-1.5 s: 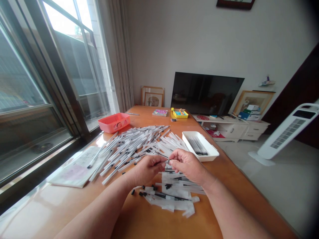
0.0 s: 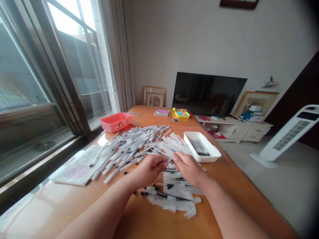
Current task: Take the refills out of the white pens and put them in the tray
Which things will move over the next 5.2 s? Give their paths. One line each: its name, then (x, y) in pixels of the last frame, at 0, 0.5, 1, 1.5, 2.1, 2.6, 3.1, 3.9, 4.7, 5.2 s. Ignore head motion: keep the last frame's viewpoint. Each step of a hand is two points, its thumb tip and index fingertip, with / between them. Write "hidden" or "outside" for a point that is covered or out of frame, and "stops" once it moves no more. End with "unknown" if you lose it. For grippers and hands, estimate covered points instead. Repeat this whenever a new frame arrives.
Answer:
white pen: (169, 160) (170, 160) (170, 158) (170, 160) (171, 159) (171, 159) (171, 154) (180, 154) (182, 151) (176, 153)
left hand: (169, 164)/(172, 167) (169, 164)/(170, 167) (168, 162)/(172, 162) (168, 166)/(165, 164) (167, 163)/(165, 166) (168, 164)/(166, 167) (156, 148)/(157, 146) (153, 159)/(154, 160) (156, 149)/(154, 149) (153, 147)/(151, 148)
right hand: (174, 155)/(176, 167) (174, 156)/(177, 166) (173, 156)/(179, 165) (174, 153)/(178, 164) (176, 152)/(178, 162) (176, 150)/(179, 161) (181, 147)/(178, 152) (191, 143)/(187, 149) (186, 145)/(185, 148) (179, 149)/(181, 152)

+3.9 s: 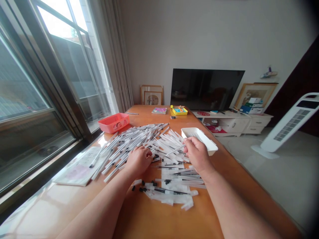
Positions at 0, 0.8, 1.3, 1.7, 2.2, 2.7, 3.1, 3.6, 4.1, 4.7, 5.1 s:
white pen: (176, 150) (177, 147) (171, 150) (167, 152) (167, 152) (168, 152) (168, 152) (165, 150) (186, 132) (192, 138) hidden
translucent pen cap: hidden (150, 147) (151, 149) (153, 151) (156, 150) (156, 150) (157, 150) (154, 148) (177, 124) hidden hidden
left hand: (151, 157)/(152, 157) (152, 147)/(151, 147) (150, 145)/(148, 146) (152, 146)/(151, 147) (154, 148)/(154, 148) (154, 148)/(155, 147) (154, 148)/(154, 148) (151, 146)/(151, 146) (148, 143)/(148, 141) (150, 145)/(150, 144) (150, 144)/(150, 144)
right hand: (186, 139)/(183, 145) (180, 141)/(180, 144) (174, 145)/(176, 148) (171, 148)/(174, 150) (168, 152)/(169, 154) (169, 151)/(170, 152) (170, 151)/(170, 153) (168, 151)/(168, 148) (196, 134)/(198, 134) (197, 140)/(197, 141) (199, 135)/(198, 142)

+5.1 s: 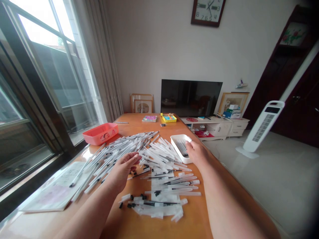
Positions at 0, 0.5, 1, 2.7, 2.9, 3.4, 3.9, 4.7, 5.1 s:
left hand: (138, 155)/(140, 154) (139, 155)/(139, 155) (140, 156)/(140, 156) (140, 156)/(140, 156) (139, 155)/(140, 156) (139, 155)/(139, 155) (137, 154)/(138, 155) (139, 169)/(140, 169) (135, 175)/(138, 176)
right hand: (186, 143)/(187, 149) (177, 148)/(184, 160) (180, 146)/(184, 156) (195, 143)/(195, 143) (193, 143)/(195, 146) (199, 142)/(198, 143) (187, 146)/(188, 151) (167, 160)/(168, 163) (165, 161)/(167, 165)

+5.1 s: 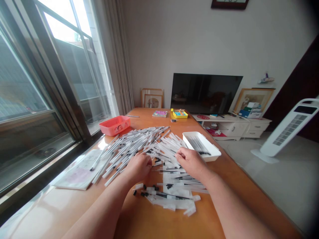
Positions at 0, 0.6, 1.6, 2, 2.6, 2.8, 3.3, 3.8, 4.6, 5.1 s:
white pen barrel: hidden hidden hidden hidden (152, 144) (149, 145) (147, 157) (160, 158) (162, 159) (156, 157)
thin black pen refill: hidden (170, 158) (175, 148) (176, 147) (182, 139) (184, 141) (182, 145) (182, 144) (169, 155) hidden
left hand: (148, 166)/(150, 168) (150, 165)/(151, 168) (152, 153)/(154, 150) (150, 158)/(152, 156) (147, 143)/(146, 143) (141, 140)/(141, 141) (148, 145)/(148, 137) (166, 159)/(171, 158) (166, 158)/(170, 162) (161, 153)/(165, 153)
right hand: (178, 156)/(179, 160) (175, 157)/(176, 162) (180, 151)/(177, 152) (181, 150)/(177, 150) (181, 148)/(181, 149) (181, 147)/(182, 148) (182, 145)/(183, 147) (184, 144)/(183, 145) (173, 152)/(169, 152) (178, 161)/(176, 161)

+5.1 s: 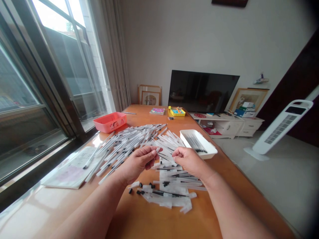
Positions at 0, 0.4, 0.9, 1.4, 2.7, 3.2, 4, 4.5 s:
white pen barrel: (152, 155) (150, 153) (150, 153) (153, 155) (158, 158) (158, 159) (162, 160) (162, 160)
left hand: (158, 151)/(162, 151) (155, 149)/(158, 150) (156, 150)/(157, 154) (158, 151)/(161, 153) (162, 158)/(165, 161) (163, 159)/(163, 164) (165, 163)/(164, 167) (165, 163)/(164, 167)
right hand: (174, 158)/(173, 158) (177, 161)/(174, 161) (163, 162)/(162, 161) (165, 157)/(164, 158) (166, 156)/(164, 155) (165, 157)/(164, 156) (166, 155)/(172, 165) (167, 154)/(171, 165)

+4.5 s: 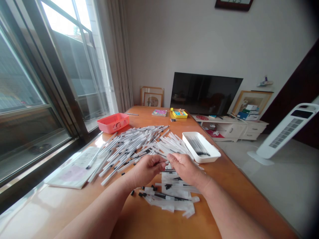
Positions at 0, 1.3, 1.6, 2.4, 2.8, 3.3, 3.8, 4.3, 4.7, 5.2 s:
white pen barrel: (165, 162) (167, 159) (167, 159) (152, 152) (148, 151) (147, 151) (147, 150) (150, 151) (153, 152) (155, 152)
left hand: (168, 165)/(167, 169) (166, 163)/(164, 170) (167, 166)/(163, 171) (153, 146)/(152, 150) (148, 143)/(146, 148) (147, 143)/(145, 148) (147, 143)/(145, 149) (148, 143)/(143, 147) (151, 144)/(147, 148) (154, 145)/(150, 149)
right hand: (170, 156)/(174, 167) (172, 153)/(177, 164) (173, 152)/(177, 162) (165, 161)/(166, 169) (171, 160)/(167, 161) (163, 162)/(159, 159) (161, 165)/(159, 165) (163, 163)/(162, 163) (163, 162)/(162, 162) (163, 160)/(162, 161)

